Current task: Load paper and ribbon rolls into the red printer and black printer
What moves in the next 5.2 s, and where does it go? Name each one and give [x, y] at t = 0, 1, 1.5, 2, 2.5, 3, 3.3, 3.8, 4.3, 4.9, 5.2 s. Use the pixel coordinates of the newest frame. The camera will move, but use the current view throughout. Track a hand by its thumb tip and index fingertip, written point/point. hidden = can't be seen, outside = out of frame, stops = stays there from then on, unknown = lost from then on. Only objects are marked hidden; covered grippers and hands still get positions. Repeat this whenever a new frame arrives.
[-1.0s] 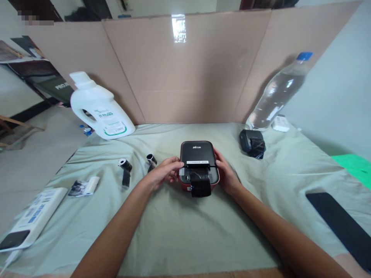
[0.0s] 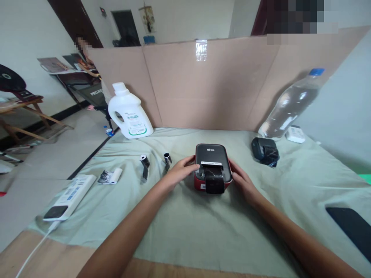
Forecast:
red printer with black lid: [212, 168] [141, 139] [139, 141] stops
small black printer: [265, 151] [265, 151] [265, 151] [265, 151] [263, 150] [251, 150] [213, 164] [210, 177] stops
left hand: [200, 165]/[199, 157] [131, 135]/[130, 129] [129, 138]/[130, 133] [130, 140]/[130, 133] [180, 142]/[185, 141] [234, 207]/[231, 187] [249, 245]/[246, 216] outside/[268, 258] [199, 163]/[197, 162] [201, 171]/[199, 165] [201, 172]/[199, 165]
right hand: [229, 174]/[225, 158] [141, 147]/[144, 127] [139, 151]/[144, 130] [142, 150]/[143, 132] [260, 146]/[277, 139] [245, 154]/[265, 140] [208, 173]/[223, 150] [203, 172]/[219, 153] [220, 163]/[215, 157] [220, 163]/[222, 151] [221, 163]/[223, 151]

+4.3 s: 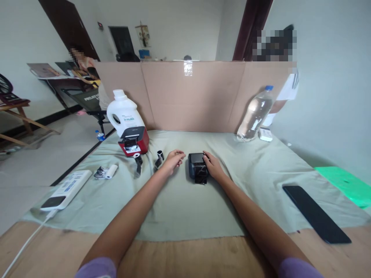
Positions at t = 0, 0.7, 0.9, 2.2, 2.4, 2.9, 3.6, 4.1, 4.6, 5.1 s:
small black printer: [198, 167] [197, 167] [197, 167] [195, 167] [196, 167] [196, 168] [200, 170] [200, 179] stops
left hand: [187, 156]/[185, 155] [188, 164]/[188, 159] [189, 164]/[188, 160] [187, 155]/[189, 150] [189, 155]/[189, 149] [195, 161]/[197, 158] [194, 156]/[197, 148] [194, 158]/[197, 150] [195, 157]/[197, 155] [197, 158]/[197, 157]
right hand: [204, 156]/[201, 152] [204, 156]/[207, 147] [205, 155]/[207, 147] [205, 155]/[206, 147] [205, 155]/[206, 147] [205, 156]/[205, 147] [206, 154]/[202, 149] [199, 156]/[198, 151] stops

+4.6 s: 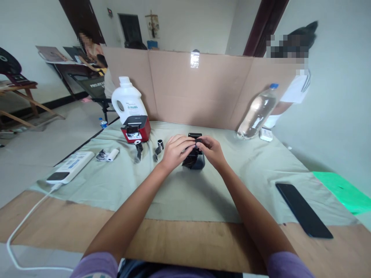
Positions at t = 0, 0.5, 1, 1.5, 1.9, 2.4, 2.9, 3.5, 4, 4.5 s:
left hand: [194, 146]/[196, 145] [195, 147]/[196, 147] [194, 147]/[197, 135] [190, 139]/[194, 139] [191, 146]/[197, 139] [190, 139]/[196, 133] [192, 140]/[193, 142] [190, 143]/[197, 140] [190, 139]/[193, 133] [190, 137]/[192, 135]

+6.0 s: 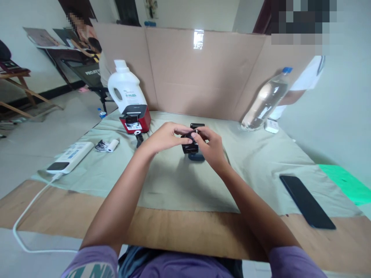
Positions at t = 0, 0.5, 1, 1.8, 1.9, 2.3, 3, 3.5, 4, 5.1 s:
black roll with white core: [190, 137] [106, 132] [111, 133] [126, 139] [129, 139] [146, 143] [159, 151] [162, 148] [159, 146] [104, 138]
left hand: [194, 142]/[197, 134] [117, 131]/[109, 127] [119, 136]/[115, 133] [132, 140]/[125, 137] [135, 141]/[130, 137] [147, 141]/[149, 138] [163, 149]/[164, 143] [167, 152]/[164, 140] [164, 147]/[164, 143] [111, 139]/[108, 137]
right hand: [193, 134]/[194, 134] [191, 136]/[190, 135] [147, 151]/[143, 138] [146, 144]/[146, 146] [149, 142]/[148, 144] [161, 134]/[160, 137] [175, 146]/[173, 146] [174, 145]/[173, 146] [169, 143]/[167, 144] [165, 137]/[164, 134]

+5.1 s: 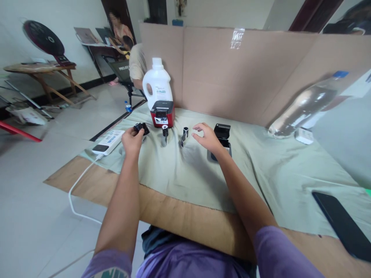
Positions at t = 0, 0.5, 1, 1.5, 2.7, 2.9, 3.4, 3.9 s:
thin black ribbon roll: [185, 133] [185, 133] [186, 133] [195, 135] [227, 141] [226, 142] [224, 142] hidden
black roll with white core: [138, 129] [150, 136] stops
left hand: [143, 130]/[141, 128] [155, 139]/[149, 136] [152, 138]/[143, 133] [183, 137]/[178, 130] [215, 146]/[224, 147] [214, 147]/[223, 148] [216, 147]/[223, 147] [223, 148]/[224, 148]
right hand: [193, 135]/[192, 131] [191, 136]/[190, 133] [191, 134]/[185, 127] [194, 134]/[193, 131] [230, 144]/[228, 138] [229, 144]/[226, 139] [231, 144]/[224, 140] [232, 133]/[230, 134]

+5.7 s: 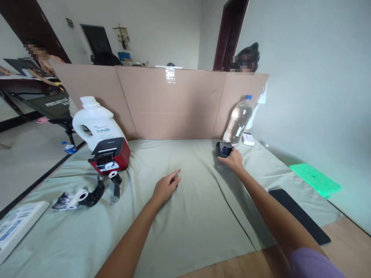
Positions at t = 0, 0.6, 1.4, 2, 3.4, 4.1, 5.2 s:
red printer with black lid: [110, 156] [110, 156] [110, 155] [177, 161] [182, 166] [179, 167] [172, 162]
black ribbon roll with loose tail: hidden hidden hidden hidden hidden [182, 160] [133, 171]
left hand: [179, 177]/[180, 171] [86, 150]/[85, 147] [97, 157]/[100, 156] [165, 163]/[164, 154] [167, 172]/[170, 171] [168, 173]/[171, 171] [169, 176]/[173, 165]
right hand: [220, 156]/[232, 149] [213, 148]/[230, 136] unknown

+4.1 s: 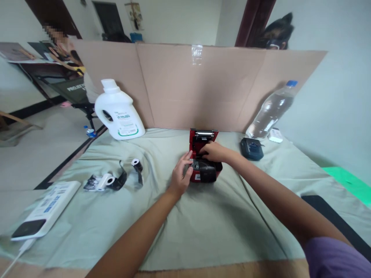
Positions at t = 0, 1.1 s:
red printer with black lid: [204, 162] [196, 156]
black ribbon roll with loose tail: [204, 154] [153, 161]
right hand: [204, 157]/[198, 157] [146, 156]/[146, 151]

